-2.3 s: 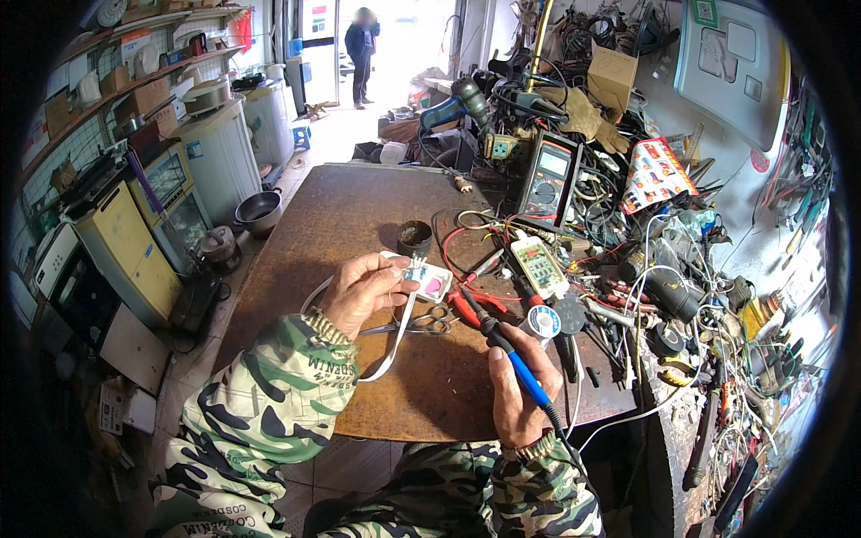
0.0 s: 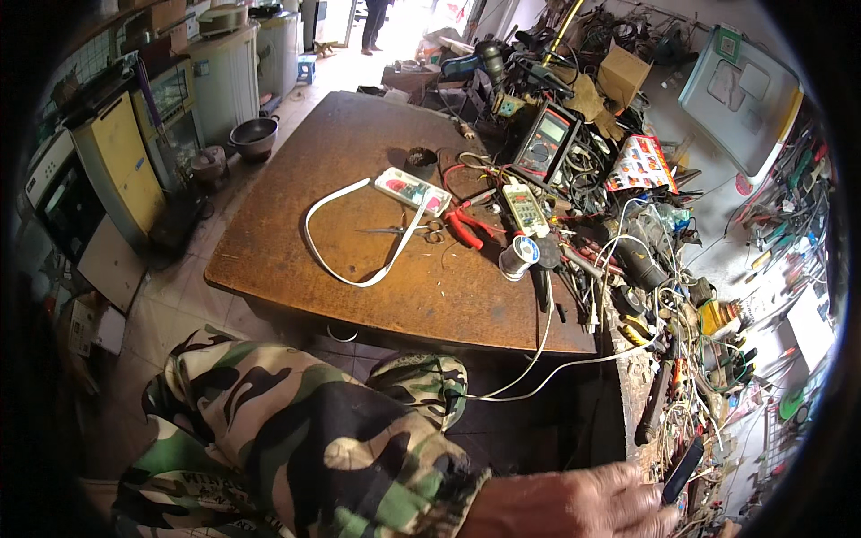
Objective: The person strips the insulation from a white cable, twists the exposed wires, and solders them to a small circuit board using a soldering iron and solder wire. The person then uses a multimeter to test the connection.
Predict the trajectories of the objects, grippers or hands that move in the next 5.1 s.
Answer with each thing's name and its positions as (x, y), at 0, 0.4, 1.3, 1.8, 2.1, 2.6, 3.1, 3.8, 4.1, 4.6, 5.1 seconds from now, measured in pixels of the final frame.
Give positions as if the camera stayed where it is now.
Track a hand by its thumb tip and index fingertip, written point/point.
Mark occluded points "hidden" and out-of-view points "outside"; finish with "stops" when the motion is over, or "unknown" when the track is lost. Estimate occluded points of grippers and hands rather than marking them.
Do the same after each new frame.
short flat white cable: (330, 272) (330, 272) (330, 272) (330, 272) (358, 292) (357, 294) (350, 297) (357, 279) (354, 278) (344, 270) (364, 293)
white controller housing with green circuit board: (525, 210) (525, 210) (525, 210) (523, 206) (524, 204) (542, 196) (490, 277) stops
small white ribbed strain relief sleeve: (513, 182) (513, 182) (513, 182) (513, 182) (513, 180) (525, 151) (468, 235) (470, 234) (468, 242) (464, 240) (460, 239)
left hand: outside/(678, 526) outside (400, 220)/(392, 197) (399, 221)/(395, 219) (407, 230)/(402, 227) (411, 207)/(407, 228) (380, 167)/(381, 171) (404, 212)/(398, 213) (408, 212)/(403, 206) (399, 208)/(390, 204) (410, 235)/(402, 229)
right hand: (767, 463)/(768, 465) (786, 398)/(790, 392) (544, 229)/(561, 224) (510, 225)/(541, 228) (521, 221)/(544, 225) (535, 223)/(553, 208) (487, 308)/(509, 272) (483, 302)/(505, 286) (492, 302)/(509, 284) (498, 308)/(504, 287) (487, 310)/(503, 274)

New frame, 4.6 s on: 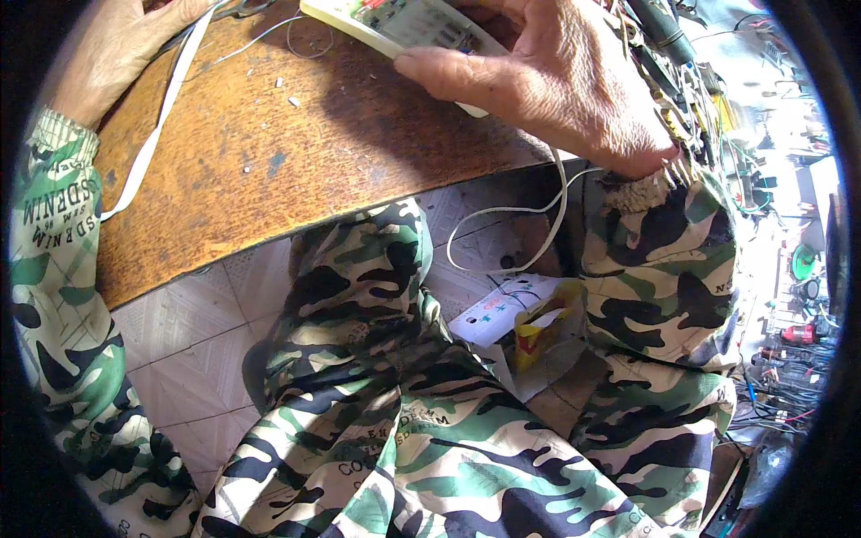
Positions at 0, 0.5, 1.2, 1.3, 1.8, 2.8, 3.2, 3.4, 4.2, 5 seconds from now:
short flat white cable: (139, 172) (178, 187) (130, 176) (99, 160) hidden hidden hidden hidden hidden hidden
white controller housing with green circuit board: (410, 24) (402, 29) (334, 66) (296, 69) (225, 88) (236, 98) (231, 79) (229, 67) (221, 58) (218, 63)
small white ribbed strain relief sleeve: outside outside (203, 57) (162, 88) (112, 133) (141, 126) (122, 119) (119, 103) (132, 90) (128, 76)
left hand: (202, 5)/(194, 11) (224, 30)/(211, 32) outside outside unknown
right hand: (465, 97)/(459, 37) (427, 104)/(444, 17) (378, 129)/(377, 12) (347, 130)/(333, 4) (268, 141)/(245, 23) (259, 147)/(268, 14) (275, 131)/outside (266, 126)/outside (237, 58)/outside (203, 124)/outside

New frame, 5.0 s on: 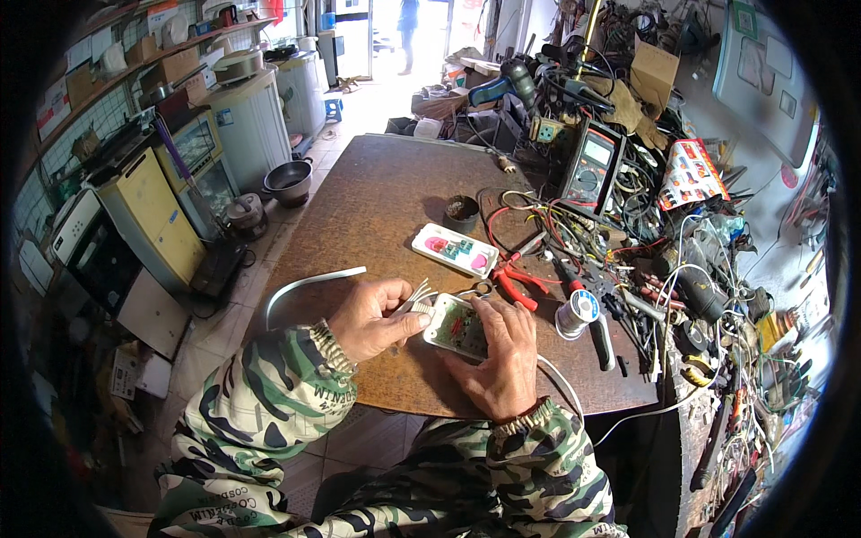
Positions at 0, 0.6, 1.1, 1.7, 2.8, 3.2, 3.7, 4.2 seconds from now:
short flat white cable: (278, 293) (277, 293) (277, 292) (277, 292) (280, 292) (293, 288) (301, 290) (301, 290)
white controller housing with green circuit board: (463, 328) (463, 324) (460, 305) (465, 311) (487, 330) (485, 330) (497, 324) (494, 322)
small white ribbed strain relief sleeve: (422, 309) (428, 311) (439, 315) (458, 316) (424, 353) (424, 353) hidden hidden
left hand: (428, 321)/(424, 318) (424, 308)/(425, 307) (421, 297)/(432, 311) (419, 300)/(428, 298) (413, 293)/(417, 301) (441, 294)/(441, 294) (458, 317)/(459, 297) (460, 315)/(460, 296)
right hand: (447, 352)/(478, 299) (451, 345)/(478, 301) (443, 331)/(446, 311) (462, 322)/(467, 309) (485, 356)/(512, 311) (485, 359)/(517, 307) (489, 353)/(528, 303) (487, 354)/(525, 307)

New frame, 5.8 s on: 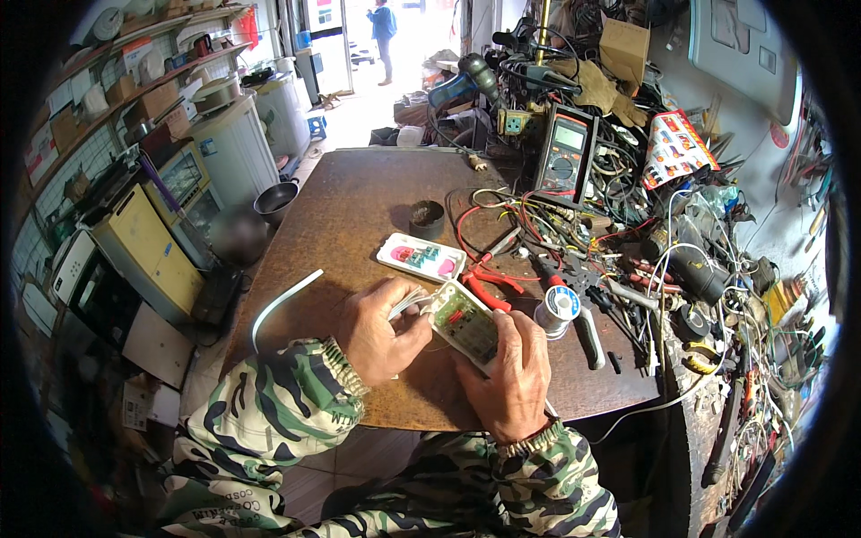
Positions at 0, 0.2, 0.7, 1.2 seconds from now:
left hand: (428, 314)/(426, 305) (431, 319)/(438, 299) (443, 350)/(450, 300) (442, 357)/(446, 295)

